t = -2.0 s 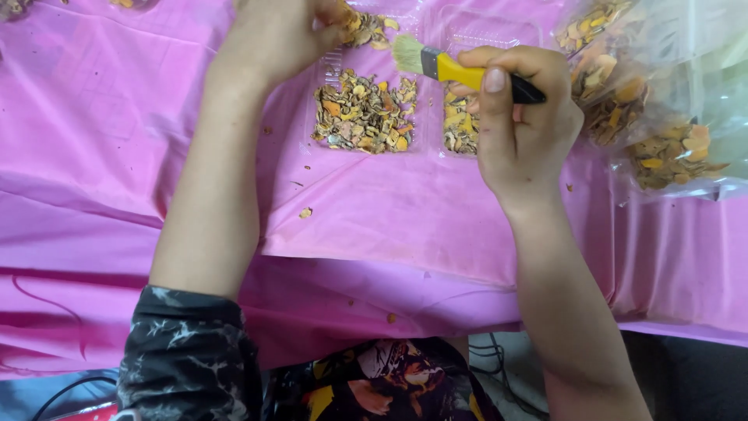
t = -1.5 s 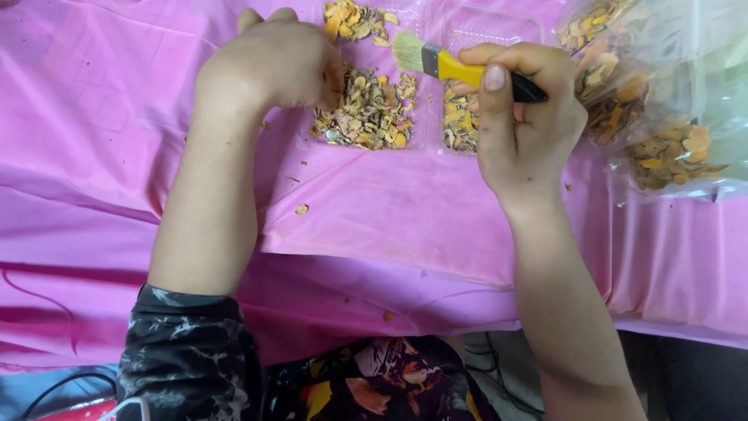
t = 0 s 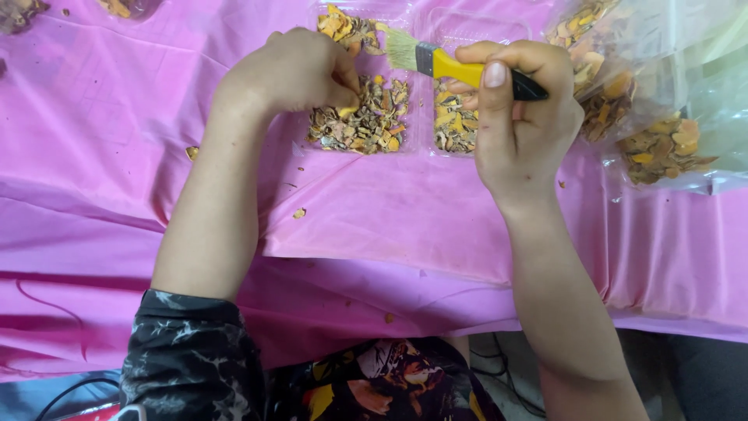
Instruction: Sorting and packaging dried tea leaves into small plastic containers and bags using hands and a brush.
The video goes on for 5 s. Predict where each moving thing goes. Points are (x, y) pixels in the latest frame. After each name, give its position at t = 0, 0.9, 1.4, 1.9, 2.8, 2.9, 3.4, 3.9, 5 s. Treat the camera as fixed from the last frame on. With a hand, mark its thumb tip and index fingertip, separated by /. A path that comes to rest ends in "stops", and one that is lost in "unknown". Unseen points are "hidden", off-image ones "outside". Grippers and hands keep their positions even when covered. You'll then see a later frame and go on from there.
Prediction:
yellow and black paintbrush: (456, 69) (454, 71) (451, 72) (453, 66) (466, 68) (464, 69) (463, 70) (464, 69) (493, 57)
left hand: (344, 103)/(343, 108) (336, 92)/(354, 96) (338, 91)/(334, 97) (342, 60)/(346, 69) (350, 12)/(346, 30) (357, 24)/(360, 32) (361, 91)/(351, 94) (355, 63)/(336, 71) (388, 78)/(382, 50)
right hand: (502, 66)/(498, 62) (495, 67)/(492, 63) (496, 66)/(493, 63) (505, 73)/(501, 63) (515, 62)/(512, 57) (509, 64)/(506, 60) (510, 62)/(504, 57) (514, 63)/(509, 58) (551, 46)/(544, 48)

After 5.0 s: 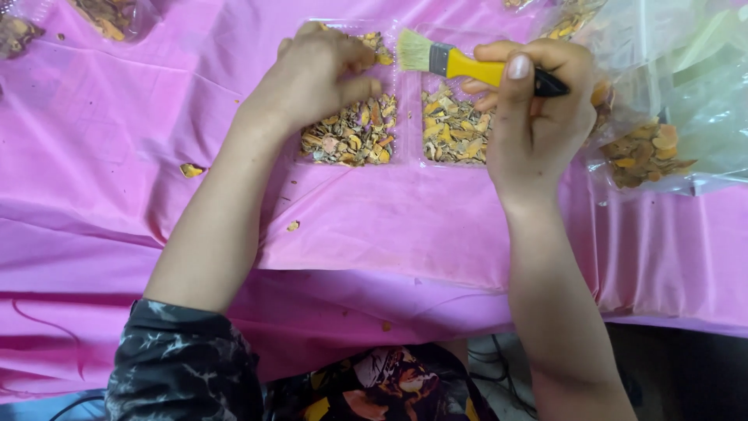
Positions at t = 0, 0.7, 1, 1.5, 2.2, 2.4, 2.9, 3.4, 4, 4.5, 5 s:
yellow and black paintbrush: (472, 69) (438, 96) (446, 86) (450, 77) (439, 85) (446, 81) (448, 81) (464, 74) (452, 81) (440, 83) (453, 72)
left hand: (376, 89)/(370, 62) (350, 63)/(356, 61) (346, 42)/(353, 44) (357, 117)/(354, 115) (347, 88)/(348, 92) (346, 75)/(354, 85) (351, 71)/(352, 78) (357, 32)/(367, 17) (334, 96)/(344, 103) (342, 62)/(354, 63) (327, 36)/(343, 15)
right hand: (524, 58)/(520, 59) (486, 84)/(477, 80) (482, 71)/(474, 72) (484, 68)/(476, 67) (467, 79)/(461, 76) (476, 75)/(467, 74) (496, 74)/(489, 71) (512, 55)/(503, 58) (489, 64)/(485, 65) (486, 83)/(476, 75) (502, 75)/(501, 65)

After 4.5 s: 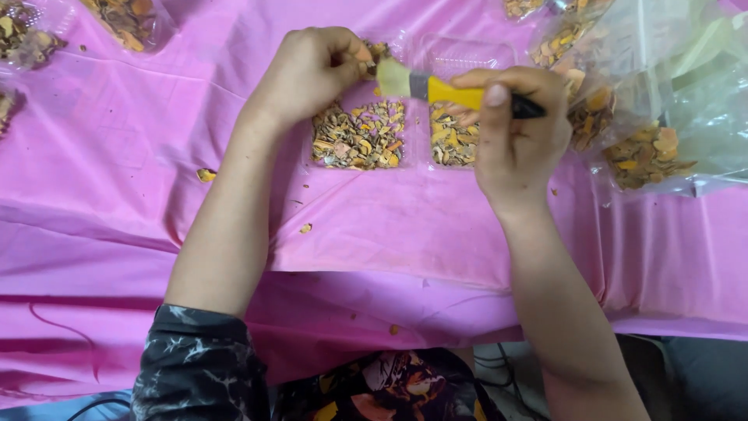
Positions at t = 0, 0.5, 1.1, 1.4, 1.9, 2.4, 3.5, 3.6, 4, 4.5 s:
yellow and black paintbrush: (452, 94) (465, 83) (455, 87) (444, 96) (472, 78) (466, 84) (448, 95) (451, 94) (449, 95) (443, 99)
left hand: (353, 74)/(366, 75) (340, 49)/(355, 30) (343, 96)/(349, 102) (349, 70)/(359, 72) (369, 56)/(358, 62) (359, 85)/(362, 93) (341, 62)/(354, 40) (344, 85)/(338, 78) (317, 109)/(333, 111) (318, 126)/(341, 122)
right hand: (497, 93)/(486, 86) (513, 86)/(511, 76) (501, 90)/(497, 81) (493, 84)/(488, 83) (529, 64)/(527, 65) (512, 73)/(504, 72) (484, 86)/(480, 84) (487, 86)/(481, 84) (483, 89)/(476, 87) (472, 93)/(469, 91)

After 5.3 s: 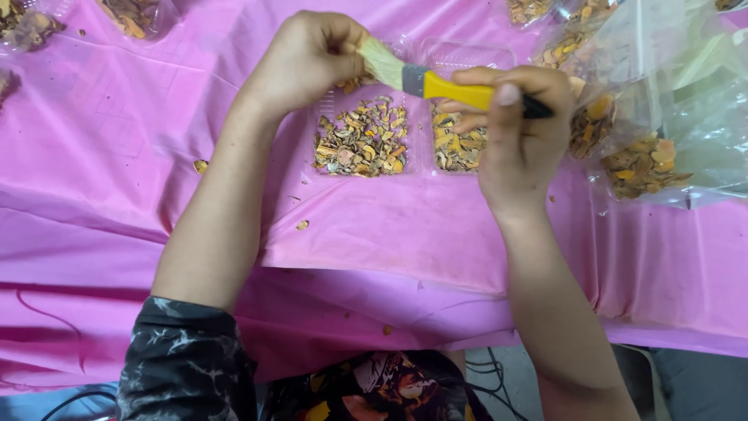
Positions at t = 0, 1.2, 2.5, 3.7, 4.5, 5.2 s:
yellow and black paintbrush: (451, 90) (458, 97) (471, 101) (455, 111) (480, 94) (441, 103)
left hand: (363, 71)/(373, 62) (375, 97)/(381, 101) (356, 59)/(373, 35) (372, 37)/(362, 54) (369, 121)/(382, 120) (372, 42)/(379, 32)
right hand: (509, 86)/(503, 81) (507, 86)/(504, 87) (525, 81)/(520, 83) (499, 90)/(495, 91) (535, 77)/(528, 79) (488, 100)/(483, 98)

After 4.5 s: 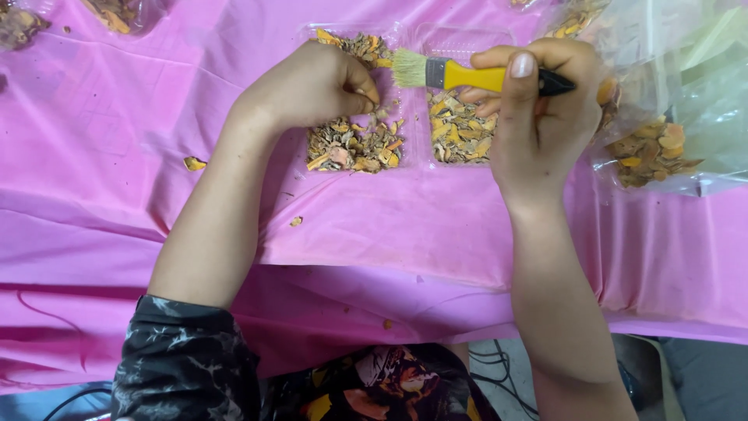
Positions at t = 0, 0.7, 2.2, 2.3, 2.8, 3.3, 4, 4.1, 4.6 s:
yellow and black paintbrush: (471, 77) (430, 88) (450, 92) (458, 84) (458, 81) (463, 82) (440, 94) (442, 102) (469, 78)
left hand: (362, 110)/(376, 109) (363, 27)/(370, 17) (359, 29)/(356, 42) (351, 45)/(342, 52) (333, 130)/(342, 121) (349, 103)/(358, 109) (369, 42)/(378, 37) (366, 36)/(372, 33) (339, 43)/(347, 44)
right hand: (528, 57)/(522, 60) (478, 83)/(475, 82) (499, 74)/(494, 74) (511, 65)/(505, 67) (507, 63)/(506, 66) (516, 61)/(513, 66) (485, 81)/(481, 82) (488, 74)/(485, 77) (527, 57)/(523, 61)

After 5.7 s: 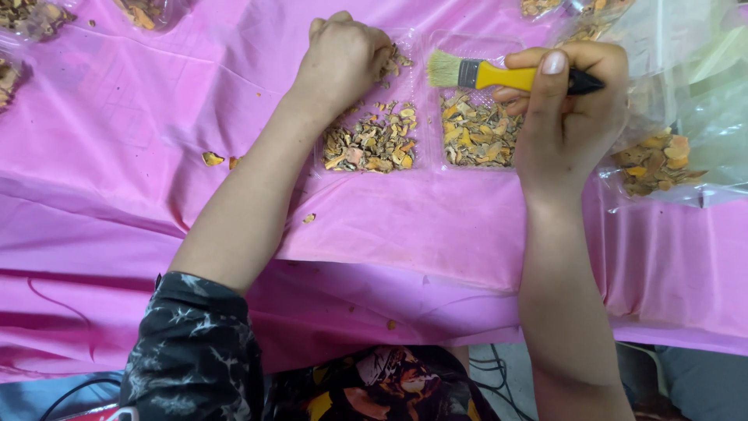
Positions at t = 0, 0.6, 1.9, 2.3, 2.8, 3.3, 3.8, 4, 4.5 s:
yellow and black paintbrush: (504, 77) (504, 80) (457, 96) (490, 71) (492, 78) (486, 84) (483, 89) (480, 88) (452, 126)
dried leaf piece: hidden hidden hidden hidden hidden hidden hidden (379, 91) (375, 75)
left hand: (372, 53)/(369, 68) (515, 283)/(523, 292) (393, 30)/(396, 40) (373, 37)/(361, 45) (367, 124)/(373, 129) (371, 121)/(367, 130) (374, 137)/(382, 140) (370, 95)/(361, 104) (374, 77)/(387, 76)
right hand: (563, 56)/(558, 59) (551, 56)/(542, 63) (517, 83)/(512, 79) (550, 63)/(548, 63) (551, 68)/(547, 67) (539, 71)/(532, 71) (534, 77)/(524, 74) (543, 86)/(532, 77) (509, 98)/(496, 97)

